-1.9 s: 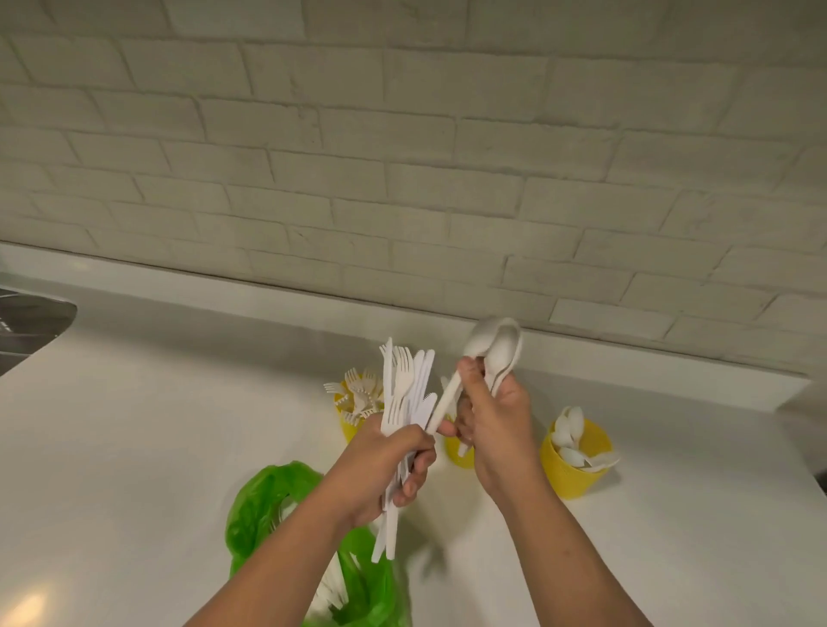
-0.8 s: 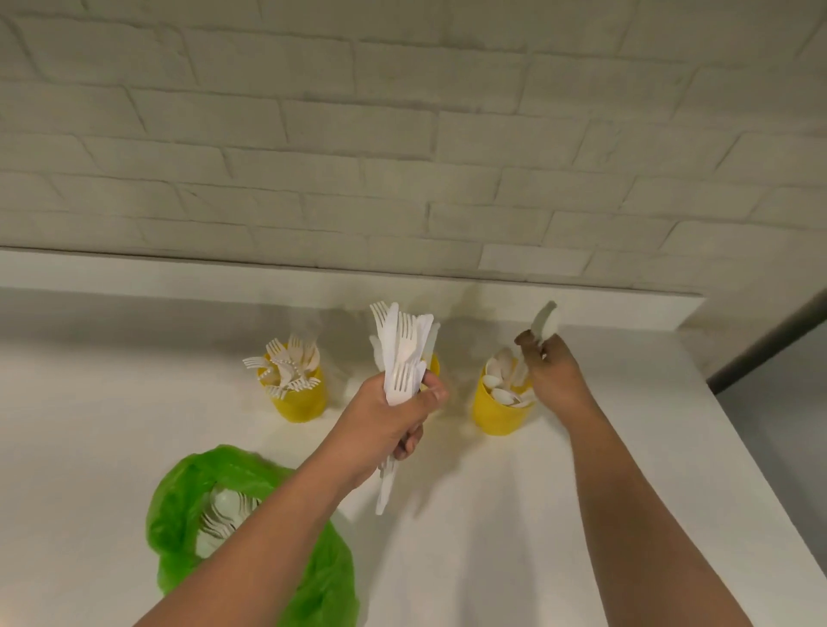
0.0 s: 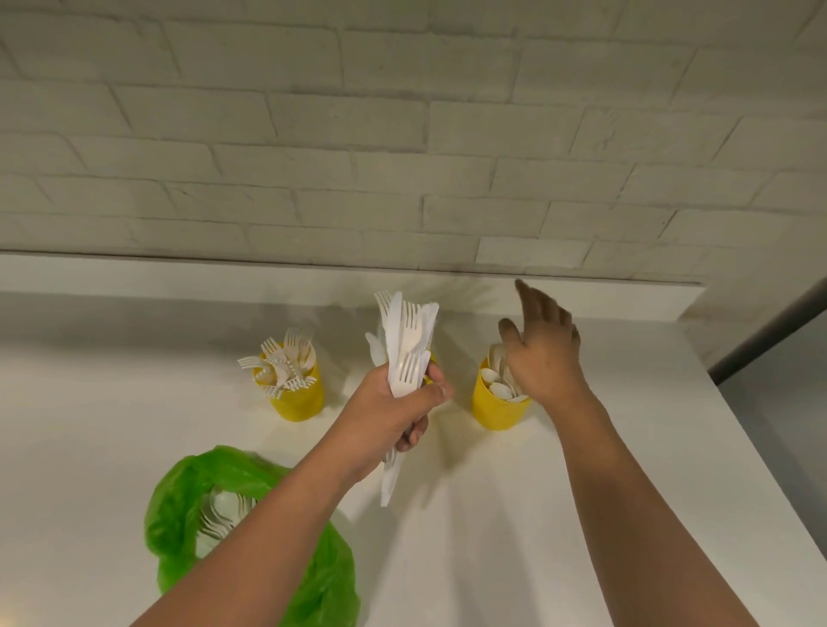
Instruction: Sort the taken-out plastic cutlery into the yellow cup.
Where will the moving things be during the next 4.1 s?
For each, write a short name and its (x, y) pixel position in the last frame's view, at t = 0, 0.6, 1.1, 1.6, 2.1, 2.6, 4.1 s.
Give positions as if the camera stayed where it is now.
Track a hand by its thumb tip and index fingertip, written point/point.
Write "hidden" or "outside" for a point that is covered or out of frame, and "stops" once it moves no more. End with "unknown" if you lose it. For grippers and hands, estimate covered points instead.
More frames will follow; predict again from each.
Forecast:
bunch of white plastic knives and forks: (403, 375) (329, 355) (328, 350) (320, 362) (329, 372) (350, 385) (330, 394)
bunch of white plastic forks: hidden hidden hidden (357, 392) (432, 363) (394, 356) (384, 329)
left hand: (451, 387)/(437, 385) (356, 322)/(349, 363) (331, 320)/(357, 351) (350, 344)/(360, 354) (351, 348)/(365, 353) (381, 388)/(385, 357) (358, 373)/(374, 364)
right hand: (507, 323)/(518, 288) (370, 422)/(368, 416) (357, 409)/(353, 417) (359, 385)/(361, 412) (425, 341)/(418, 360) (355, 369)/(373, 385) (381, 328)/(374, 336)

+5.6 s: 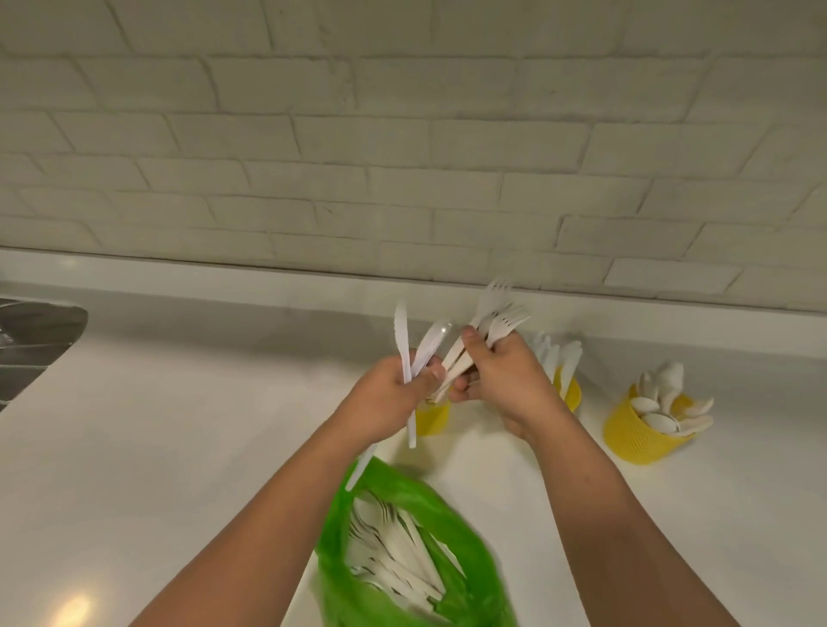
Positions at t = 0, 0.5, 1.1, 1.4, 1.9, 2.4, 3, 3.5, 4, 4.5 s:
bunch of white plastic knives and forks: (408, 381) (383, 382) (385, 382) (372, 380) (430, 327) (531, 361) (581, 400) (585, 392) (598, 362) (564, 348)
bunch of white plastic forks: (478, 339) (462, 346) (425, 361) hidden hidden hidden hidden hidden hidden hidden
left hand: (434, 363)/(441, 380) (406, 370)/(408, 376) (408, 367)/(410, 358) (387, 361)/(399, 351) (452, 308)/(456, 307) (564, 359)/(563, 388) (570, 293)/(583, 311) (576, 298)/(586, 312) (635, 300)/(633, 294) (583, 332)/(574, 323)
right hand: (468, 331)/(458, 354) (444, 339)/(453, 354) (434, 358)/(431, 348) (413, 358)/(409, 335) (471, 367)/(436, 410) (566, 377)/(516, 406) (592, 385)/(575, 436) (593, 381)/(561, 402) (576, 372)/(590, 385) (556, 358)/(569, 363)

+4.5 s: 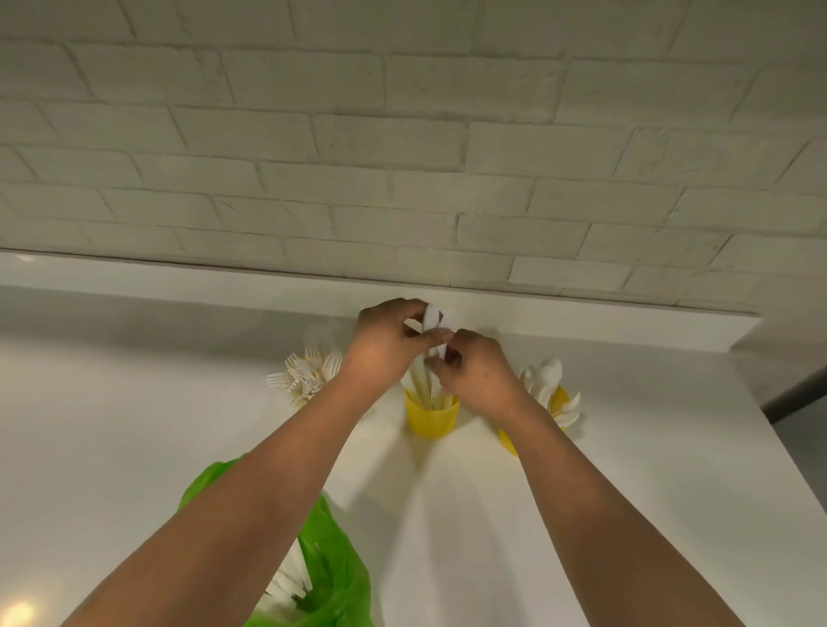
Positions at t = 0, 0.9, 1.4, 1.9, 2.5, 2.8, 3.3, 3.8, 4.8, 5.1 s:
bunch of white plastic knives and forks: (433, 346) (439, 372) hidden hidden hidden hidden hidden hidden hidden hidden
bunch of white plastic forks and spoons: (289, 578) (289, 578) (289, 578) (289, 578) (277, 536) (272, 535) (269, 538) (270, 524) (280, 529) (283, 537)
left hand: (445, 331)/(439, 322) (429, 354)/(426, 323) (434, 359)/(425, 315) (300, 443)/(314, 440) (238, 588)/(230, 534) (237, 608)/(233, 511) (230, 604)/(238, 526) (234, 562)/(229, 510) (214, 541)/(229, 513) (228, 518)/(228, 493)
right hand: (429, 357)/(436, 362) (447, 370)/(459, 334) (449, 380)/(448, 329) (382, 414)/(373, 388) (265, 563)/(293, 515) (260, 556)/(293, 505) (246, 580)/(268, 522) (249, 556)/(277, 504) (258, 562)/(269, 518) (245, 574)/(261, 523)

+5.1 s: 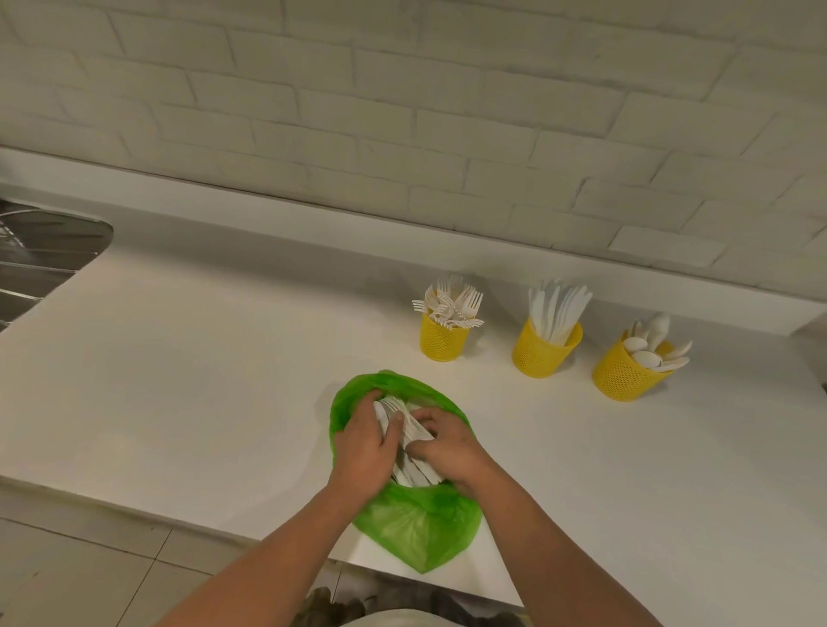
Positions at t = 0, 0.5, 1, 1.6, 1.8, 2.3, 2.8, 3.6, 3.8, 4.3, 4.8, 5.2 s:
bunch of white plastic forks and spoons: (408, 443) (399, 437) (415, 412) (436, 411) (445, 408) (453, 395) (485, 348) (535, 343) (551, 341) (571, 334) (569, 339) (578, 339)
small stack of white plastic cutlery: hidden hidden hidden hidden hidden hidden hidden hidden hidden (593, 326) (593, 330) (598, 344)
left hand: (395, 409)/(382, 394) (364, 390)/(368, 391) (405, 368)/(415, 383) (406, 360)/(428, 347) (428, 354)/(442, 346) (433, 338)/(442, 321) (441, 346)/(469, 358) (559, 336)/(563, 344) (574, 333)/(584, 338) (583, 332)/(594, 330) (590, 337)/(589, 327) (592, 335)/(594, 335)
right hand: (408, 456)/(409, 423) (417, 434)/(405, 425) (392, 449)/(395, 434) (418, 451)/(416, 438) (421, 425)/(424, 419) (430, 408)/(434, 407) (440, 344)/(451, 350) (532, 369)/(523, 367) (565, 353)/(551, 332) (597, 343)/(596, 342) (598, 341)/(588, 343) (594, 351)/(583, 353)

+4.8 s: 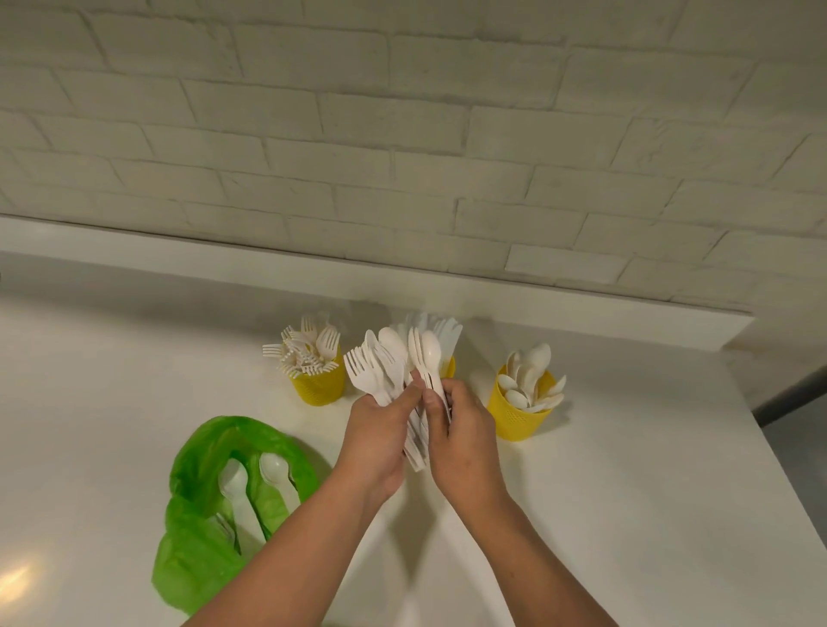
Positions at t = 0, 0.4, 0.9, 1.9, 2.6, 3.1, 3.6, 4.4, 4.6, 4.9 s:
bunch of white plastic forks and spoons: (392, 390) (400, 390) (398, 383) (431, 392) (409, 399) (408, 402) (398, 407) (398, 405) stops
small stack of white plastic cutlery: (430, 375) (437, 390) (526, 340) (528, 374) hidden hidden hidden hidden hidden hidden
white plastic spoon: hidden hidden hidden hidden (510, 364) (462, 380) (446, 379) (460, 382) (464, 383) (453, 409)
left hand: (423, 384)/(428, 371) (426, 382)/(431, 380) (424, 373)/(434, 373) (455, 384)/(467, 374) (435, 388)/(455, 391) (430, 424)/(448, 398) (414, 419)/(437, 403) (415, 408)/(422, 413) (418, 390)/(428, 387) (396, 367)/(439, 385)
right hand: (432, 389)/(427, 390) (428, 400)/(423, 402) (516, 346)/(513, 348) (542, 353)/(553, 333) (522, 345)/(496, 347) (422, 381)/(434, 394) (410, 387)/(423, 397) (453, 373)/(445, 379) (434, 379)/(429, 382) (407, 425)/(415, 435)

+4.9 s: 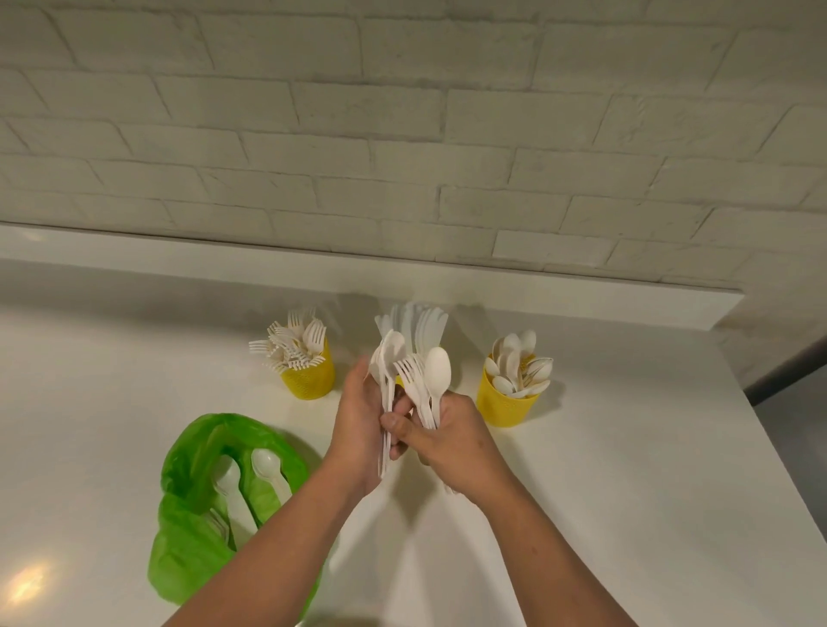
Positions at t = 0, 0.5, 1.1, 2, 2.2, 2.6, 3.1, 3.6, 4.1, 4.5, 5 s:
bunch of white plastic forks and spoons: (386, 393) (393, 383) (386, 385) (387, 386) (390, 389) (390, 393) (391, 402) (364, 399) (324, 388) (279, 393) (241, 376)
white plastic spoon: (435, 398) (438, 396) (429, 400) (431, 405) (435, 402) (445, 392) (438, 387) (396, 403) (369, 397) (323, 406) (283, 380)
left hand: (378, 358)/(423, 374) (392, 369)/(416, 359) (396, 361)/(406, 360) (416, 380)/(417, 375) (419, 381)/(422, 376) (414, 380)/(425, 382) (415, 379)/(424, 387) (378, 365)/(390, 397) (348, 368)/(350, 378) (307, 385)/(309, 395) (265, 371)/(273, 364)
right hand: (389, 416)/(399, 426) (407, 392)/(399, 397) (387, 413)/(397, 430) (395, 422)/(408, 440) (392, 411)/(409, 435) (423, 402)/(403, 390) (410, 398)/(403, 395) (375, 405)/(365, 387) (349, 399)/(332, 378) (294, 392)/(281, 396) (260, 386)/(256, 383)

